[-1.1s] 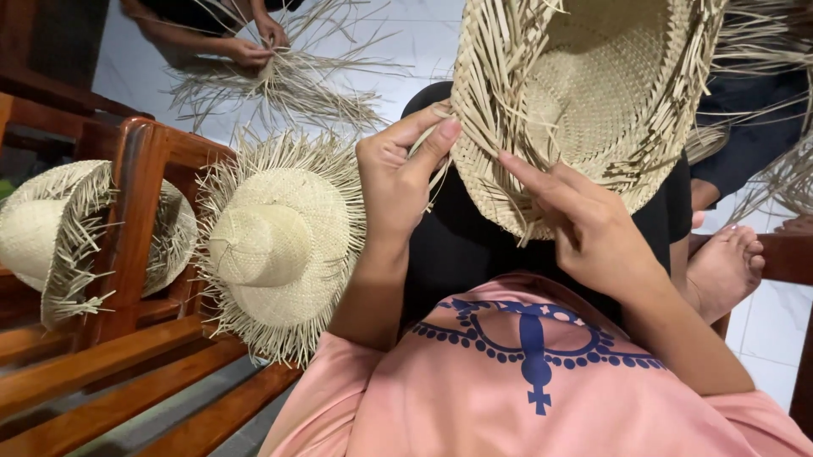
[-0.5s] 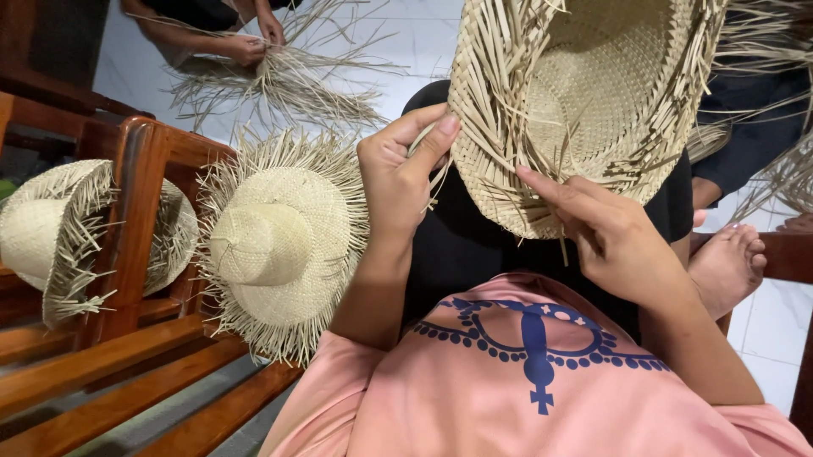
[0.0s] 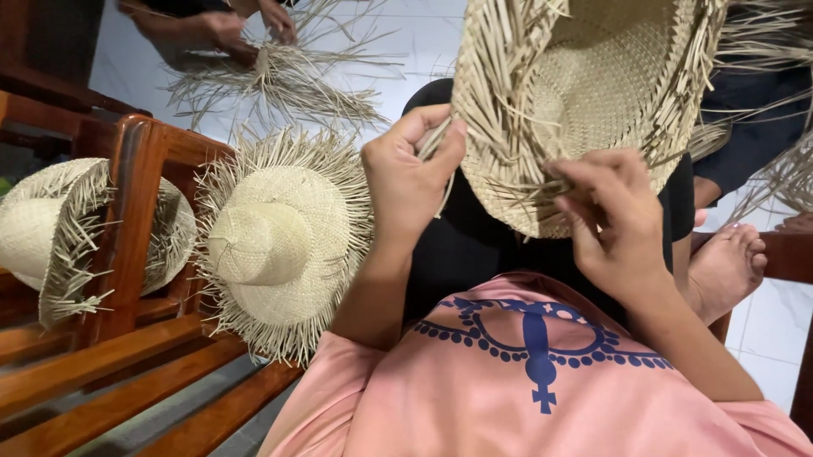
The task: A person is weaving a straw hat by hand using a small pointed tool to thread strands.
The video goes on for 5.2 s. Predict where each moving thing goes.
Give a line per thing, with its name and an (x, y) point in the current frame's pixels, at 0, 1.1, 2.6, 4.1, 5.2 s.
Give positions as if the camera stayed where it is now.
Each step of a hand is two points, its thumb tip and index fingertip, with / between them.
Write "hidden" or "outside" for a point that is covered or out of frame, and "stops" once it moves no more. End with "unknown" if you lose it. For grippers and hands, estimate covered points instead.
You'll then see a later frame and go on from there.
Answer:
unfinished woven straw hat: (584, 91) (582, 114) (573, 104) (579, 95) (579, 92)
small pointed weaving tool: (559, 187) (510, 182) (458, 152) (466, 139) (471, 147)
loose straw strand ends: (436, 142) (381, 155) (388, 146) (399, 143) (399, 148)
left hand: (461, 127)/(463, 111) (416, 127)/(433, 122) (422, 138)/(427, 129) (426, 128)/(443, 126) (431, 134)/(442, 128)
right hand: (564, 193)/(559, 167) (456, 170)/(484, 176) (503, 175)/(472, 155) (479, 163)/(479, 133) (474, 158)/(491, 148)

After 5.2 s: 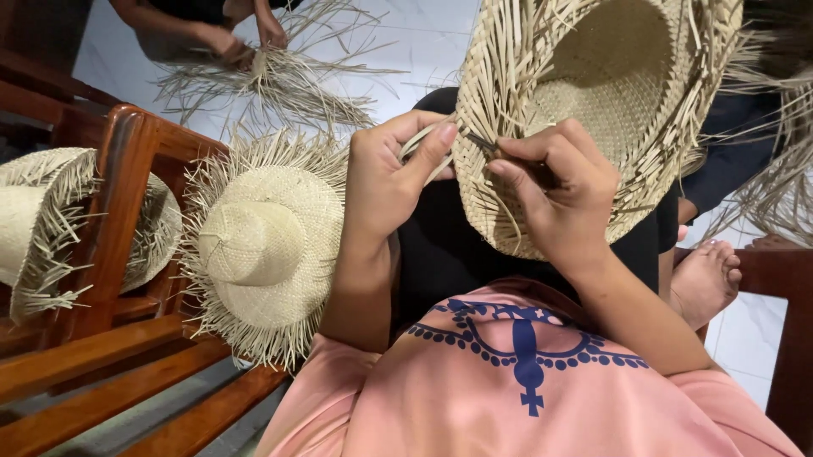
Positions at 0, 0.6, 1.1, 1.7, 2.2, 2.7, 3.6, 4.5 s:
unfinished woven straw hat: (597, 99) (614, 109) (604, 110) (601, 109) (601, 109) (599, 107) (605, 98) (607, 99)
small pointed weaving tool: (489, 147) (484, 142) (475, 147) (472, 149) (474, 150) (474, 150) hidden hidden
loose straw strand ends: (427, 142) (425, 173) (425, 173) (419, 175) (421, 170) (421, 169) (437, 138) (444, 116)
left hand: (453, 132)/(461, 128) (391, 116)/(418, 116) (417, 150)/(435, 161) (428, 144)/(429, 141) (436, 132)/(436, 129) (441, 127)/(447, 125) (476, 135)/(469, 123) (462, 109)/(462, 91)
right hand: (491, 159)/(508, 149) (482, 155)/(498, 141) (474, 161)/(486, 147) (472, 163)/(485, 148) (475, 160)/(485, 147) (472, 159)/(485, 142) (486, 137)/(486, 117) (528, 190)/(506, 150)

